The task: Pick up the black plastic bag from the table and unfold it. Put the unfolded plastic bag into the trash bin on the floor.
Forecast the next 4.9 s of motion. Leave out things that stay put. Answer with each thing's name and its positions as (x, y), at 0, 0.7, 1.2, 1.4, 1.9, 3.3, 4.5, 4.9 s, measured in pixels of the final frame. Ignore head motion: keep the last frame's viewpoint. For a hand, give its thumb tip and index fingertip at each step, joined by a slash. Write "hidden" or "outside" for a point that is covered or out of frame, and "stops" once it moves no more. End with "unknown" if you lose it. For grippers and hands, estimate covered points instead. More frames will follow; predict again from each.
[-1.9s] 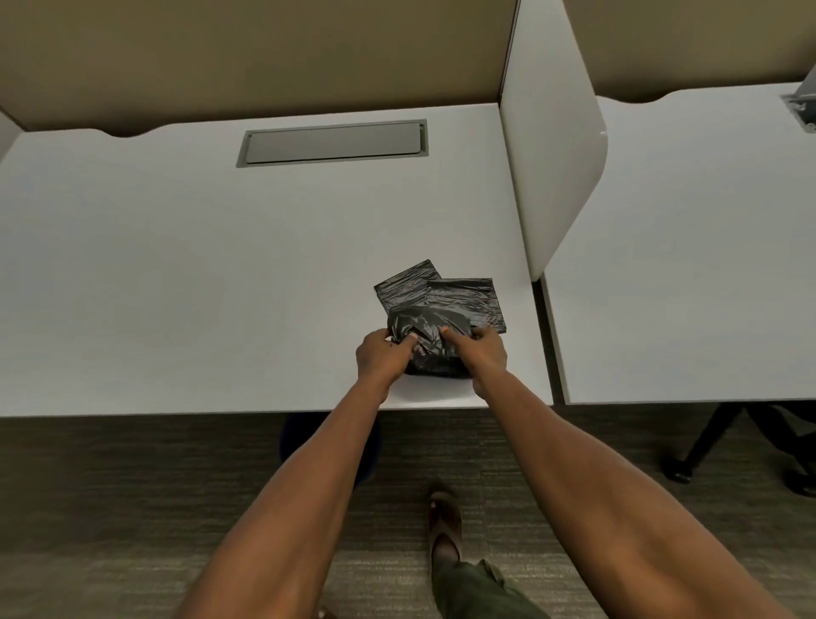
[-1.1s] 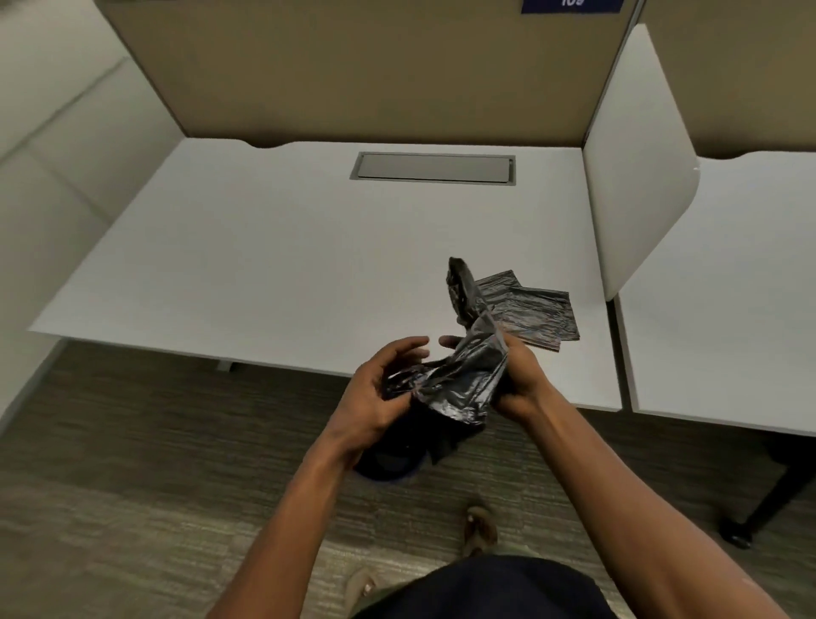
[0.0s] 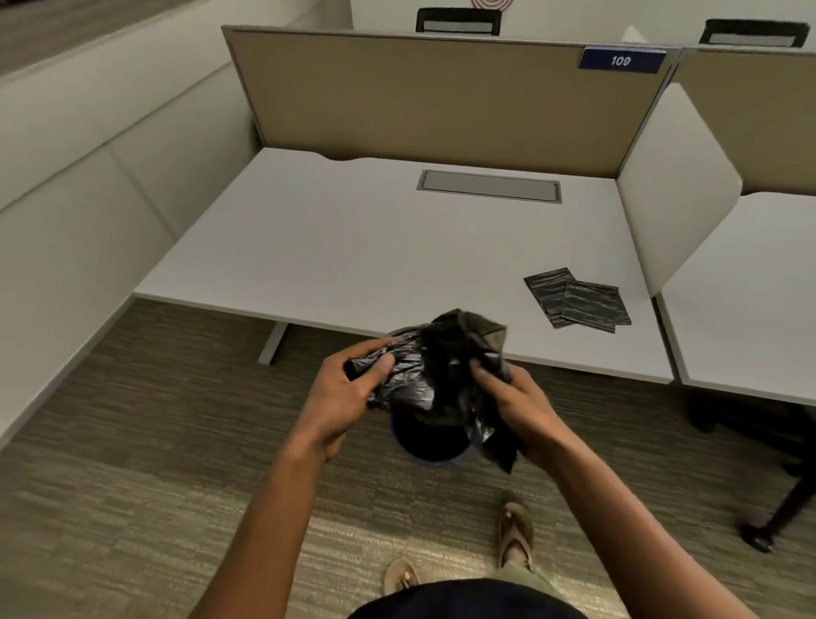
black plastic bag: (440, 376) (435, 412) (448, 409) (443, 421) (432, 455) (481, 455) (478, 419) (492, 453)
left hand: (394, 357)/(397, 341) (375, 377)/(373, 363) (369, 404)/(370, 378) (337, 438)/(327, 380) (440, 480)/(425, 423) (394, 421)/(405, 406) (442, 405)/(435, 367) (415, 454)/(408, 472)
right hand: (467, 369)/(456, 377) (476, 369)/(464, 377) (524, 372)/(509, 393) (534, 422)/(527, 409) (448, 411)/(449, 408) (566, 389)/(555, 400) (525, 390)/(507, 383) (492, 414)/(494, 421)

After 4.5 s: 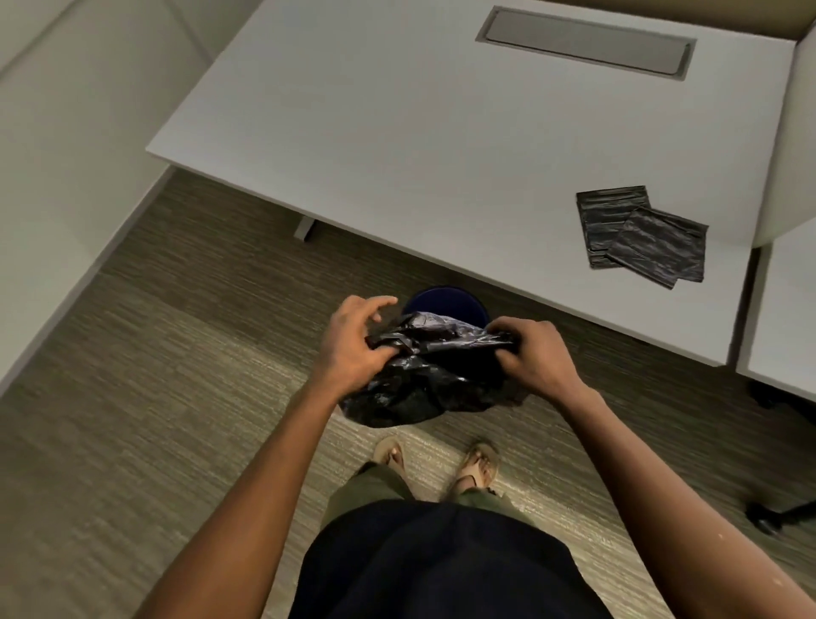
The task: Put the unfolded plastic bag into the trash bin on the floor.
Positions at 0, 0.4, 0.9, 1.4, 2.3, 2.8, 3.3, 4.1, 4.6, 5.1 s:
black plastic bag: (431, 370) (445, 405) (448, 379) (435, 338) (439, 328) (440, 335) (440, 340) (441, 313) (445, 315) (444, 319)
left hand: (393, 347)/(397, 302) (372, 381)/(366, 394) (379, 369)/(376, 359) (390, 331)/(390, 323) (395, 308)/(398, 312) (397, 316)/(372, 311) (414, 324)/(411, 328) (390, 281)/(393, 293) (392, 290)/(389, 300) (398, 304)/(397, 318)
right hand: (499, 350)/(482, 336) (446, 371)/(447, 378) (461, 320)/(454, 314) (468, 332)/(467, 340) (484, 306)/(474, 302) (490, 316)/(492, 317) (493, 312)/(494, 328) (495, 288)/(498, 301) (492, 285)/(498, 293) (486, 298)/(497, 317)

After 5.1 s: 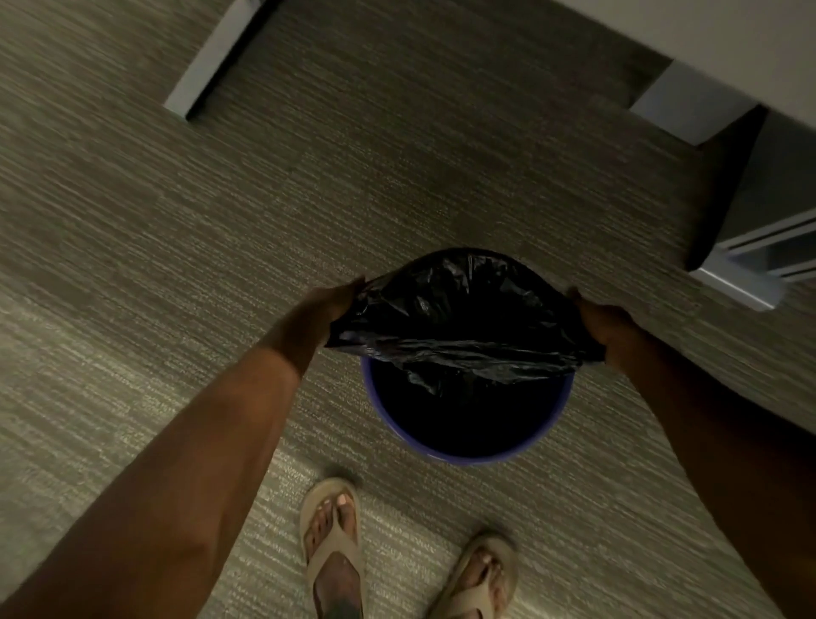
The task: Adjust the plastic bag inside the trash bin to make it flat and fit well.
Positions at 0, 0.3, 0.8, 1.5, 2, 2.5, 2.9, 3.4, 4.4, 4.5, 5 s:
black plastic bag: (465, 319) (473, 326) (468, 345) (470, 350) (470, 349) (465, 340) (466, 344) (463, 346) (467, 347) (466, 340) (331, 239)
round blue trash bin: (467, 364) (467, 364) (467, 364) (467, 364) (467, 364) (467, 364) (467, 364) (467, 364) (466, 361) (460, 353) (294, 243)
left hand: (368, 278)/(363, 304) (406, 323)/(388, 290) (398, 466)/(410, 444) (355, 426)/(369, 416) (377, 323)/(337, 311) (413, 354)/(426, 315) (429, 360)/(441, 322) (488, 415)/(461, 399) (402, 410)/(390, 399) (393, 402)/(384, 390) (270, 320)/(262, 312)
right hand: (564, 287)/(571, 324) (557, 325)/(582, 307) (561, 431)/(550, 419) (571, 434)/(563, 427) (568, 357)/(610, 346) (512, 391)/(508, 347) (464, 439)/(461, 420) (495, 341)/(488, 295) (530, 421)/(539, 409) (527, 414)/(534, 402) (407, 301)/(418, 292)

